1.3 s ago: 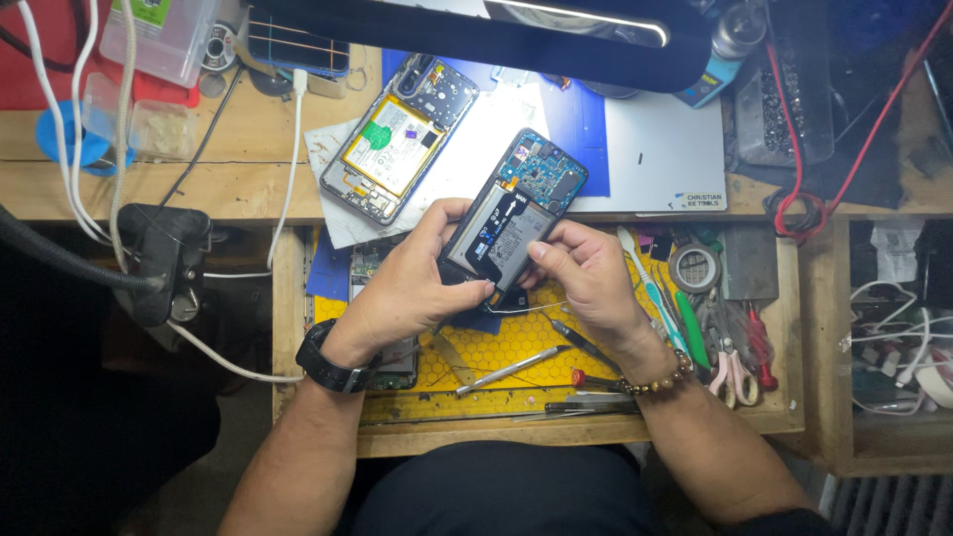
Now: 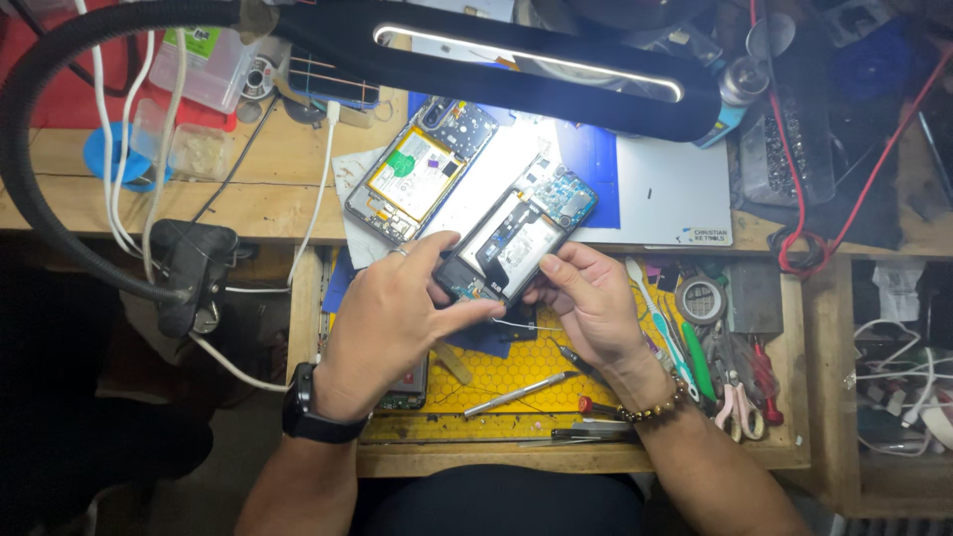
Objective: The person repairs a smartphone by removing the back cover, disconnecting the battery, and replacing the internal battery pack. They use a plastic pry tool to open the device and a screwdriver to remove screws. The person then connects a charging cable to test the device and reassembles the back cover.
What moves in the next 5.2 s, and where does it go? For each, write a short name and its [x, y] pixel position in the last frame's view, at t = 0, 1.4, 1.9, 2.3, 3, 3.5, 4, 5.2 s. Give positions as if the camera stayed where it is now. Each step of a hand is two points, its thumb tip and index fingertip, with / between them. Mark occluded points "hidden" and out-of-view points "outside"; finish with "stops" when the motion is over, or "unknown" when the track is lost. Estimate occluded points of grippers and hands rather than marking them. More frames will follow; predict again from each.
opened black smartphone with blue circuit board: [518, 238] [525, 236] [527, 234] [526, 222] [528, 219] [525, 219] stops
left hand: [498, 313]/[451, 234] [488, 316]/[455, 251] [493, 318]/[462, 255] [487, 305]/[460, 236] [487, 298]/[459, 231] [478, 293]/[461, 237] [504, 331]/[478, 251] [491, 291]/[505, 286]
right hand: [551, 262]/[531, 256] [502, 311]/[504, 300] [531, 293]/[541, 284] [559, 272]/[565, 260] [554, 281]/[557, 267] stops

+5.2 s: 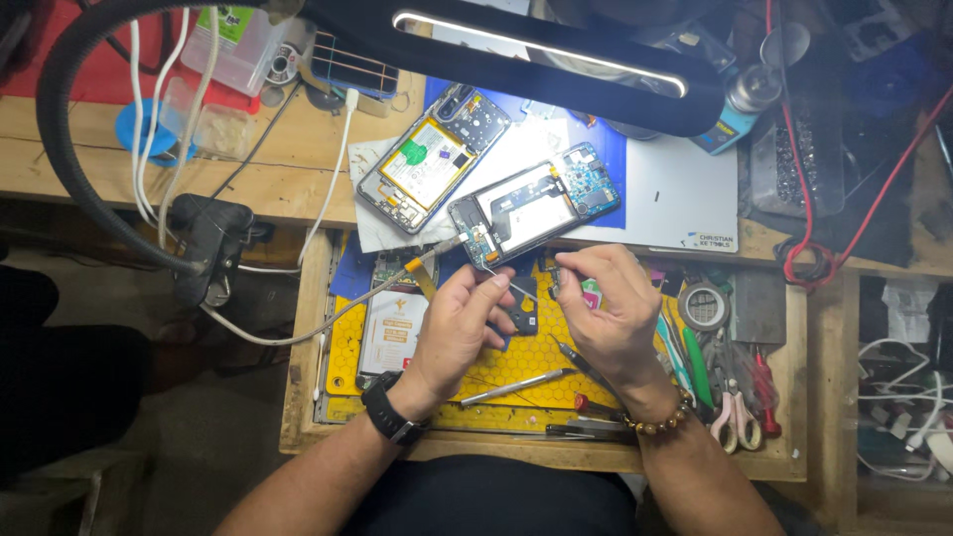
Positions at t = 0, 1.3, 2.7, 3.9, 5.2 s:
left hand: [500, 278]/[514, 274] [488, 232]/[513, 237] [490, 239]/[514, 242] [497, 248]/[516, 244] [496, 253]/[515, 263]
right hand: [565, 270]/[564, 255] [535, 289]/[538, 278] [528, 296]/[529, 285] [533, 292]/[537, 281] [528, 297]/[529, 287]

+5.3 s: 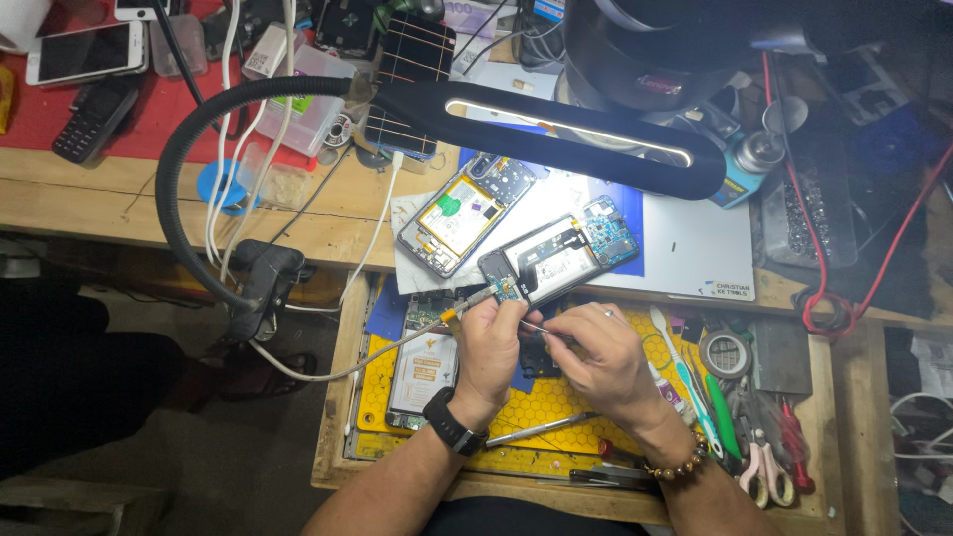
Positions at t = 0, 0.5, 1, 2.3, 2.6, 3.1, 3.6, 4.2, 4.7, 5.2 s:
opened black smartphone with blue circuit board: [558, 253] [553, 251] [549, 252] [550, 253] [556, 259] [554, 258] [556, 261] [555, 273] [554, 261] [547, 253]
right hand: [547, 339]/[547, 329] [536, 346]/[542, 302] [525, 330]/[516, 289] [561, 308]/[590, 246] [575, 302]/[593, 237] [580, 302]/[589, 237] [579, 305]/[588, 239] [579, 310]/[585, 243] [579, 303]/[588, 245] [573, 301]/[581, 240]

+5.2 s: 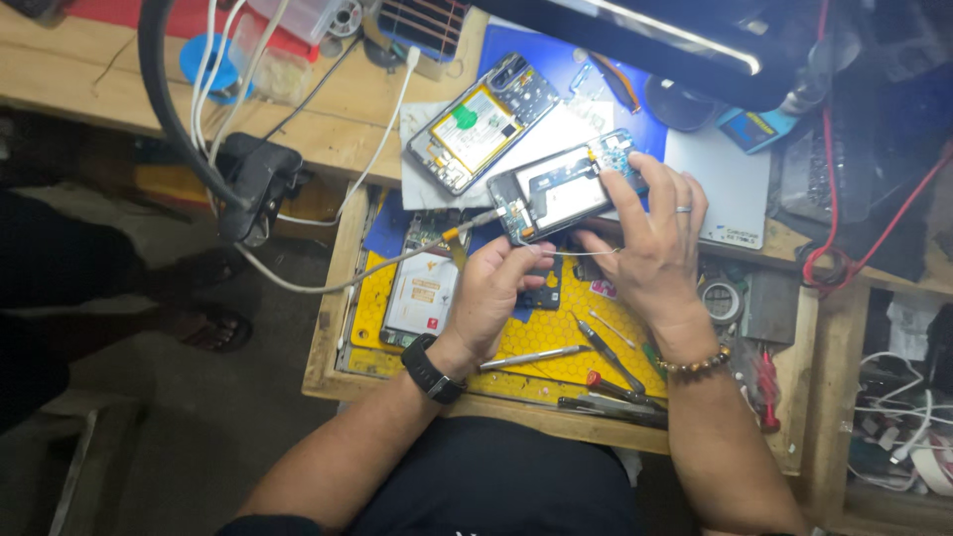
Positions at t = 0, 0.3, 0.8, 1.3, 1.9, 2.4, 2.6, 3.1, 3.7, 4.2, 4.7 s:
left hand: [535, 249]/[551, 246] [531, 370]/[534, 341] [387, 370]/[399, 339] [407, 361]/[421, 335] [411, 354]/[429, 335] [415, 345]/[426, 333] [416, 351]/[420, 346] [460, 346]/[457, 340] [531, 376]/[536, 371] [575, 378]/[564, 366] [577, 419]/[576, 324]
right hand: [584, 242]/[607, 175] [584, 244]/[605, 178] [596, 265]/[613, 188] [584, 287]/[608, 197] [584, 287]/[618, 198] [587, 289]/[629, 199] [574, 297]/[633, 204] [592, 278]/[606, 265] [581, 387]/[584, 394] [531, 397]/[534, 385] [516, 493]/[487, 404]

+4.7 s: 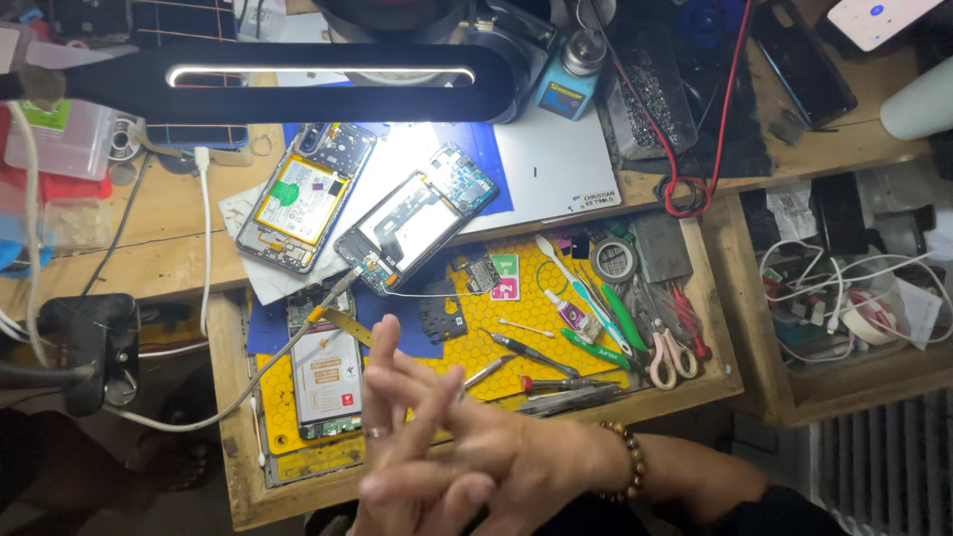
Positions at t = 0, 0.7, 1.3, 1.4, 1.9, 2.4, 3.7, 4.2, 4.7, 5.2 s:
opened black smartphone with blue circuit board: [417, 219] [417, 219] [417, 219] [417, 219] [417, 219] [412, 215] [423, 259] [434, 308] [464, 305] [429, 363]
grey charging cable with yellow strap: [238, 402] [238, 402] [238, 402] [238, 402] [238, 402] [218, 417] [211, 442] [233, 454] [224, 467] [133, 460]
left hand: [487, 451]/[444, 364] [494, 470]/[489, 416] [480, 427]/[485, 395] [480, 438]/[479, 381] [403, 367]/[387, 337] [355, 322]/[321, 281] [350, 349]/[333, 338] [362, 393]/[349, 385] [351, 415]/[335, 408] [142, 450]/[139, 443]
right hand: outside/[381, 488] [464, 531]/[416, 533] [396, 497]/[332, 458] [395, 533]/[336, 439] [486, 250]/[479, 254] [454, 232]/[430, 245] [433, 290]/[418, 297] [449, 341]/[432, 344] [475, 334]/[459, 338] [456, 378]/[448, 391]

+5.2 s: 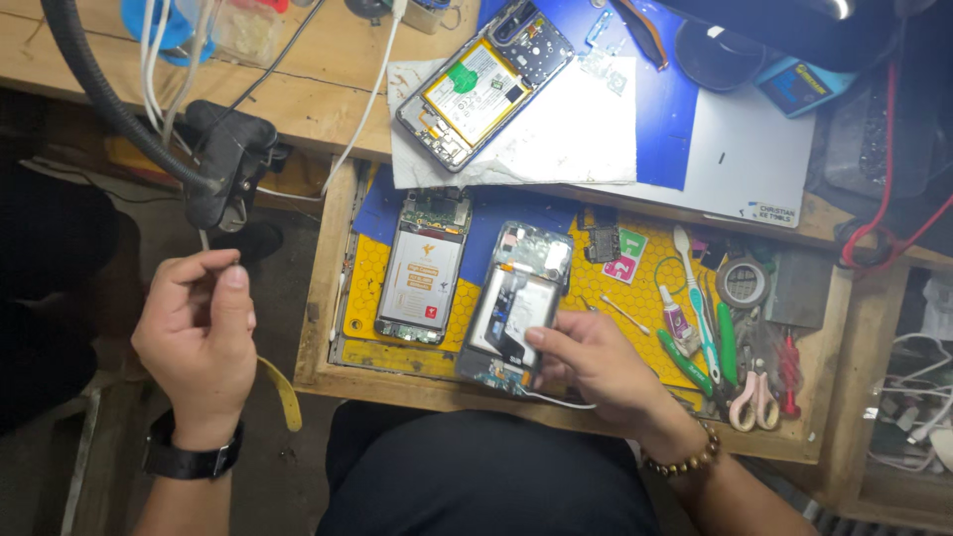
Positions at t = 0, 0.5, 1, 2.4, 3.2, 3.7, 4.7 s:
opened black smartphone with blue circuit board: [515, 307] [506, 266] [514, 259] [498, 266] stops
grey charging cable with yellow strap: [211, 275] [189, 253] [182, 271] [238, 257] hidden hidden hidden
left hand: [240, 273]/[237, 264] [267, 263]/[258, 254] [281, 261]/[272, 249] [303, 270]/[300, 271] [231, 278]/[245, 276] [424, 404]/[402, 378] [442, 359]/[421, 325]
right hand: [537, 333]/[519, 341] [525, 281]/[519, 300] [529, 278]/[535, 266] [592, 291]/[595, 277] [628, 279]/[633, 263] [624, 342]/[641, 345] [663, 287]/[684, 275]

